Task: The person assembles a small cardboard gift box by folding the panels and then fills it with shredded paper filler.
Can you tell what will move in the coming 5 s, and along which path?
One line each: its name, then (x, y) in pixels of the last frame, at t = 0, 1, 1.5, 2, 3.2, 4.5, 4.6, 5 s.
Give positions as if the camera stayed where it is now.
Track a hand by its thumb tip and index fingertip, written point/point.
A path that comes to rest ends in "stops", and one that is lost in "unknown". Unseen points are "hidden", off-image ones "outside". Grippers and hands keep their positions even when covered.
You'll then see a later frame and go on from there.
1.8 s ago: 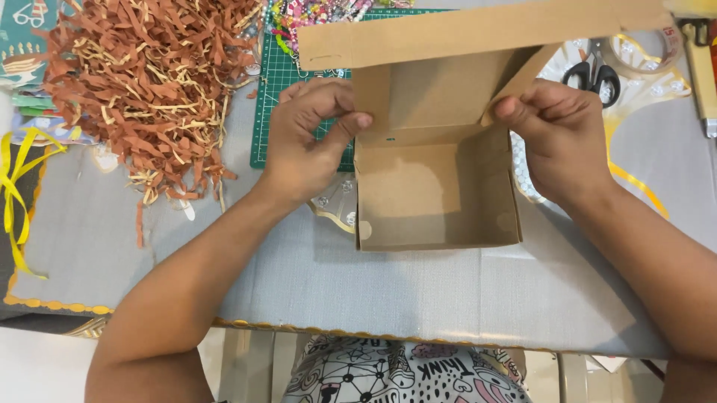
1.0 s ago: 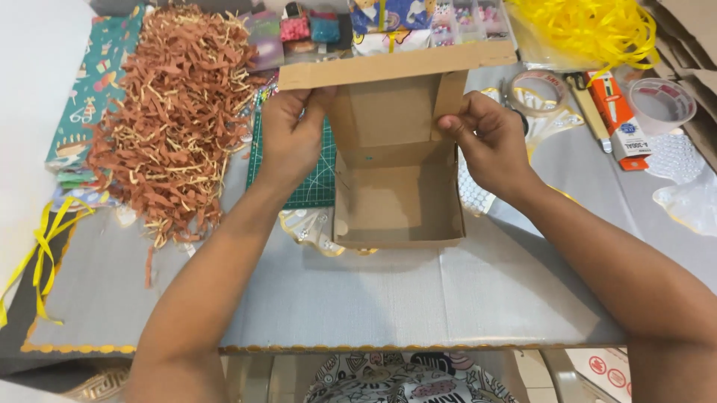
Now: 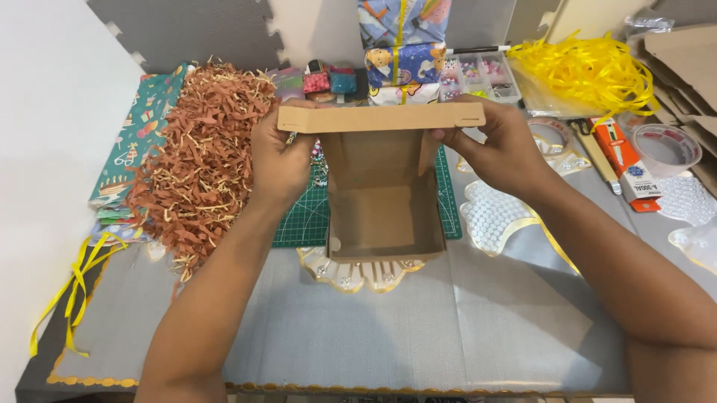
brown cardboard gift box: (383, 185) (401, 180) (401, 182) (399, 190) (406, 198) (384, 190) (385, 194) (392, 186)
left hand: (320, 120)/(325, 112) (358, 129)/(333, 94) (332, 124)/(332, 95) (360, 128)/(361, 125) (378, 136)/(372, 140) (343, 137)/(334, 112) (340, 137)/(334, 118) (335, 131)/(325, 113)
right hand: (437, 131)/(433, 119) (459, 107)/(479, 63) (481, 95)/(463, 98) (431, 121)/(445, 104) (409, 141)/(422, 115) (373, 98)/(377, 101) (377, 95)/(379, 106) (341, 145)/(360, 141)

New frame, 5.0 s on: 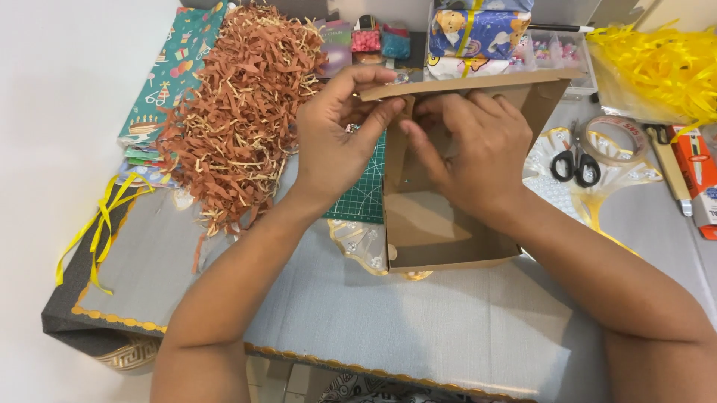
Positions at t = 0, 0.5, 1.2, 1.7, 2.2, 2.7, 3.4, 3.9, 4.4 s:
left hand: (401, 102)/(394, 79) (400, 105)/(393, 109) (405, 111)/(398, 104) (402, 111)/(401, 107) (401, 112)/(402, 108) (403, 112)/(403, 109) (400, 112)/(403, 103) (403, 113)/(396, 121) (400, 113)/(399, 100)
right hand: (404, 119)/(425, 117) (422, 112)/(429, 115) (413, 112)/(414, 117) (419, 110)/(414, 115) (421, 110)/(416, 112) (421, 109)/(416, 114) (425, 112)/(421, 122) (415, 116)/(421, 111) (411, 119)/(416, 122)

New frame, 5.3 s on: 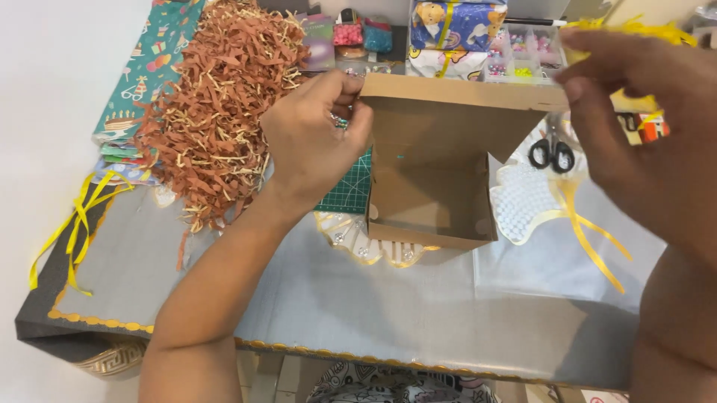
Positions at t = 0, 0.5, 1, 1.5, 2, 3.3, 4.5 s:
brown cardboard gift box: (434, 157) (429, 157) (430, 164) (419, 152) (412, 156) (387, 150) (410, 144)
left hand: (353, 103)/(358, 92) (367, 88)/(364, 38) (510, 101)/(506, 119) (530, 196)/(509, 191) (510, 127)/(493, 141) (465, 146)/(447, 155) (484, 132)/(477, 124)
right hand: (580, 78)/(568, 34) (508, 108)/(529, 131) (509, 117)/(511, 122) (512, 122)/(515, 127) (495, 122)/(503, 129) (492, 130)/(497, 128) (504, 124)/(512, 131)

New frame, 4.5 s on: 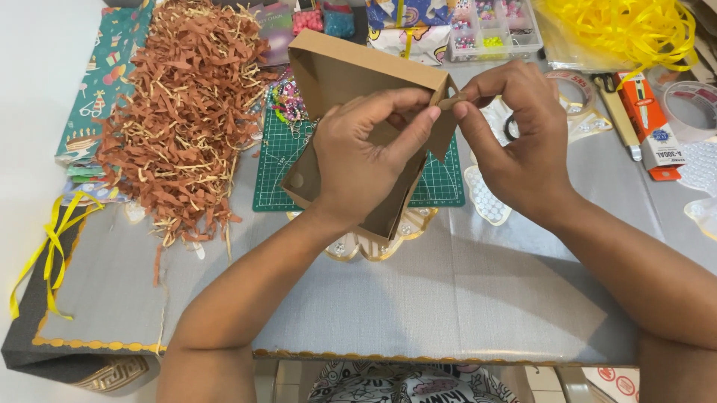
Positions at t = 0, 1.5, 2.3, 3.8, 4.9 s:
left hand: (436, 112)/(428, 103) (436, 117)/(441, 125) (427, 112)/(436, 116) (441, 126)/(442, 118) (422, 109)/(424, 97)
right hand: (460, 100)/(469, 106) (442, 119)/(462, 121) (458, 109)/(467, 113) (456, 112)/(475, 127) (428, 131)/(445, 119)

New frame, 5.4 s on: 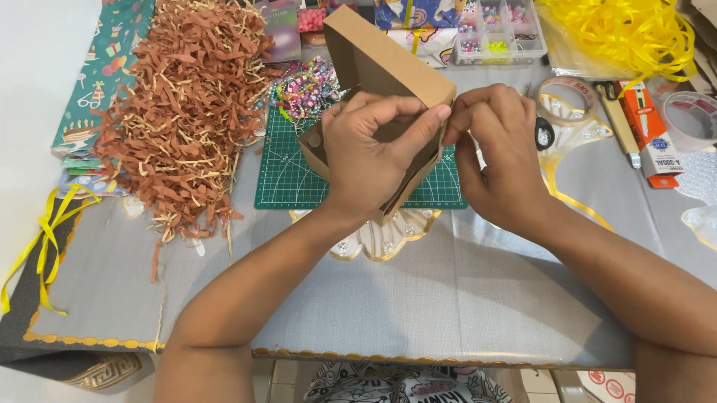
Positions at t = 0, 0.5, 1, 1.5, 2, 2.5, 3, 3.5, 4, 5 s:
brown cardboard gift box: (379, 115) (391, 114) (414, 119) (405, 139) (407, 147) (412, 149) (409, 146) (407, 136) (407, 140) (406, 154)
left hand: (443, 114)/(431, 115) (464, 142)/(438, 101) (348, 89)/(328, 52) (333, 115)/(353, 102) (351, 120)/(361, 128) (348, 109)/(359, 92) (343, 108)/(353, 110) (361, 124)/(353, 94) (358, 135)/(345, 95) (359, 144)/(345, 103)
right hand: (470, 135)/(452, 140) (456, 131)/(470, 130) (488, 84)/(470, 69) (481, 129)/(445, 112) (441, 103)/(457, 128) (476, 89)/(475, 73) (443, 108)/(447, 113) (437, 134)/(458, 82) (452, 125)/(470, 86) (440, 74)/(451, 60)

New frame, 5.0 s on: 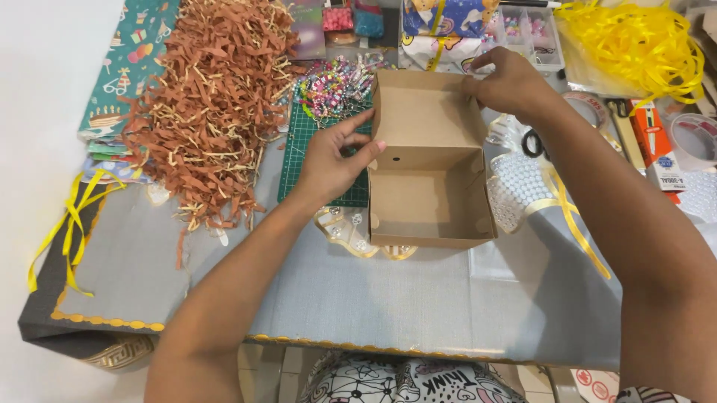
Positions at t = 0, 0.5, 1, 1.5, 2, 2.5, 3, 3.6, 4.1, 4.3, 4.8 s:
brown cardboard gift box: (429, 159) (428, 162) (420, 179) stops
handful of brown shredded paper: hidden hidden (210, 149) (171, 112) (174, 140) (184, 108) (197, 103) (213, 71) (247, 61) (247, 71) (340, 113)
left hand: (383, 147)/(371, 106) (382, 136)/(369, 106) (243, 206)/(175, 121) (190, 155)/(124, 106) (218, 155)/(130, 144) (224, 185)/(56, 101) (237, 134)/(236, 123) (224, 139)/(214, 107) (240, 143)/(214, 132) (241, 137)/(196, 91) (230, 150)/(242, 127)
right hand: (464, 83)/(474, 70) (458, 80)/(481, 64) (429, 157)/(426, 135) (319, 155)/(312, 123) (221, 173)/(94, 119) (225, 108)/(177, 95) (238, 102)/(180, 101) (252, 97)/(189, 85) (294, 108)/(237, 90) (297, 116)/(237, 93) (365, 127)/(312, 96)

